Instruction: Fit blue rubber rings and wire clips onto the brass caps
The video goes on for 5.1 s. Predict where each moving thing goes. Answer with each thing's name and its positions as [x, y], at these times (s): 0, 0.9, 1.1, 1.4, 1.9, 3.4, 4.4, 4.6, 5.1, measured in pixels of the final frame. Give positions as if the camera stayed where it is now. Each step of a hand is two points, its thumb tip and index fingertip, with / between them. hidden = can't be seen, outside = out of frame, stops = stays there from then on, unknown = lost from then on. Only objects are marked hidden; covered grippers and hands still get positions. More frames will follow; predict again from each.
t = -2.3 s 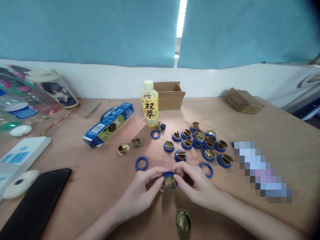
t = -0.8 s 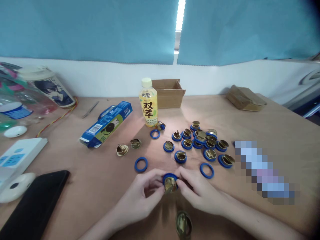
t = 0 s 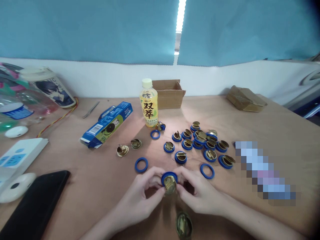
brass cap with blue ring: [170, 182] [168, 178] [165, 176] [159, 175] [158, 173] [159, 178] stops
left hand: [167, 188]/[170, 180] [167, 185]/[169, 178] [165, 182]/[164, 177] [166, 181]/[161, 182] [159, 172]/[165, 173] [162, 185]/[161, 173] stops
right hand: [177, 189]/[171, 186] [181, 183]/[174, 175] [182, 184]/[178, 183] [180, 186]/[179, 188] [181, 181]/[179, 183] [187, 169]/[187, 171] [184, 166]/[187, 168] [184, 167]/[186, 170] [183, 170]/[188, 178]

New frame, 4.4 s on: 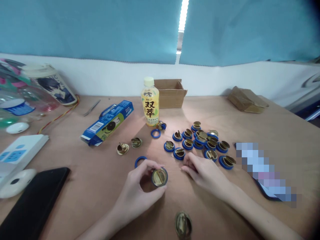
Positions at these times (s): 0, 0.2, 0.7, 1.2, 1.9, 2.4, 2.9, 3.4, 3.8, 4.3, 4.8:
brass cap with blue ring: [159, 177] [159, 177] [159, 177] [159, 177] [159, 176] [159, 176] [159, 176] [160, 176] [162, 178] [164, 181] [166, 186]
thin wire clip: hidden hidden hidden hidden [178, 169] [178, 167] [177, 168] [177, 174] [175, 177] [169, 182] hidden
left hand: [162, 184]/[161, 172] [162, 183]/[161, 172] [162, 183]/[162, 172] [162, 184]/[161, 173] [161, 182]/[161, 173] [161, 183]/[160, 172] [161, 183]/[160, 172] [164, 183]/[162, 170] [164, 185]/[163, 172] [165, 187]/[165, 175] [163, 190]/[171, 181]
right hand: [185, 166]/[187, 168] [184, 166]/[187, 170] [183, 170]/[188, 177] [183, 174]/[191, 182] [182, 171]/[187, 180] [182, 172]/[184, 178] [182, 172]/[182, 178] [178, 173]/[182, 184] [177, 175]/[178, 186] [171, 184]/[171, 193] [170, 191]/[172, 204]

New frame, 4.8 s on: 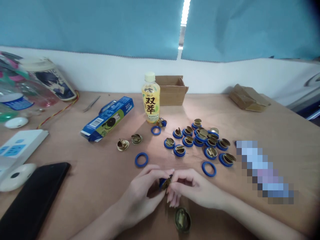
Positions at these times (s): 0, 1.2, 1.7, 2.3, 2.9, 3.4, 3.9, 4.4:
brass cap with blue ring: [166, 182] [166, 185] [166, 185] [168, 186] [168, 186] [167, 186] [168, 186] [166, 189]
left hand: [163, 186]/[171, 177] [164, 188]/[170, 183] [168, 191]/[168, 181] [172, 198]/[168, 178] [171, 197]/[167, 179] [172, 196]/[168, 181] [172, 196]/[169, 182] [171, 196]/[171, 183]
right hand: [170, 187]/[172, 199] [169, 187]/[170, 196] [171, 180]/[173, 191] [172, 179]/[173, 190] [169, 179]/[174, 184] [168, 184]/[173, 185] [168, 187]/[173, 187] [164, 196]/[173, 187]

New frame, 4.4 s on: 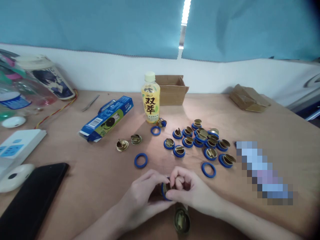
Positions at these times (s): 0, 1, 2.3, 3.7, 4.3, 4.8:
brass cap with blue ring: [166, 190] [167, 193] [177, 199] [179, 170] stops
left hand: [171, 198]/[171, 185] [172, 199]/[174, 188] [181, 209]/[181, 193] [183, 177]/[185, 162] stops
right hand: [164, 198]/[173, 188] [162, 198]/[172, 189] [172, 197]/[180, 188] [176, 168]/[181, 165] [178, 167]/[183, 165] [178, 168]/[184, 165]

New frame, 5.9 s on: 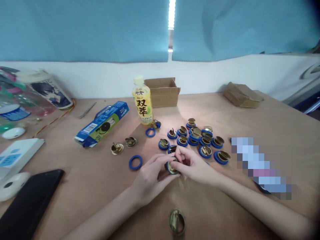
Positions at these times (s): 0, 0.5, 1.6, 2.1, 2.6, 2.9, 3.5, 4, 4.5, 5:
brass cap with blue ring: [173, 167] [169, 166] [168, 173] [164, 163] [163, 166] stops
brass cap: [130, 141] [130, 141] [130, 141] [130, 141] [130, 141] [130, 141] [142, 151] [147, 170] [139, 196] outside
blue rubber ring: [150, 132] [150, 132] [150, 132] [150, 132] [150, 132] [150, 132] [150, 132] [149, 133] [140, 168] outside
left hand: [176, 174]/[176, 161] [173, 170]/[171, 157] [173, 173]/[173, 169] [169, 163]/[169, 160] [164, 170]/[169, 169] [133, 148]/[130, 139] [143, 152]/[144, 148] [145, 170]/[149, 162] [134, 194]/[136, 171] outside/[138, 238]
right hand: [169, 165]/[181, 162] [169, 159]/[176, 167] [175, 150]/[180, 163] [175, 151]/[180, 165] [171, 173]/[178, 180] [171, 176]/[179, 184] [170, 173]/[174, 180] [151, 136]/[150, 136] [161, 173]/[150, 169] outside

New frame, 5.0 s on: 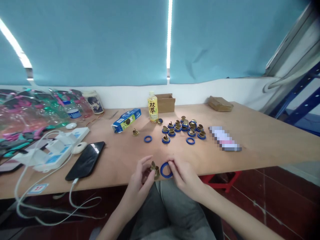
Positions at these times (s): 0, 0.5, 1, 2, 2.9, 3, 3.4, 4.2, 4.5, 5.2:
brass cap: [154, 171] [170, 197] [175, 203] [181, 212] [178, 204] [178, 204] [178, 205] [176, 205] [175, 205] [177, 202]
blue rubber ring: [167, 170] [182, 197] [179, 205] [182, 211] [178, 203] [178, 202] [178, 204] [175, 204] [175, 203] [176, 199]
left hand: [152, 171]/[151, 159] [174, 202]/[175, 187] [180, 209]/[180, 194] [182, 218]/[182, 197] [178, 210]/[178, 192] [177, 207]/[178, 193] [177, 210]/[178, 193] [175, 205]/[174, 194] [173, 204]/[174, 196] [174, 202]/[178, 195]
right hand: [170, 165]/[165, 167] [186, 185]/[180, 189] [178, 194]/[177, 199] [181, 195]/[178, 199] [180, 189]/[177, 191] [178, 188]/[176, 193] [178, 191]/[182, 204] [178, 190]/[178, 200] [178, 191]/[177, 200] [179, 189]/[179, 197]

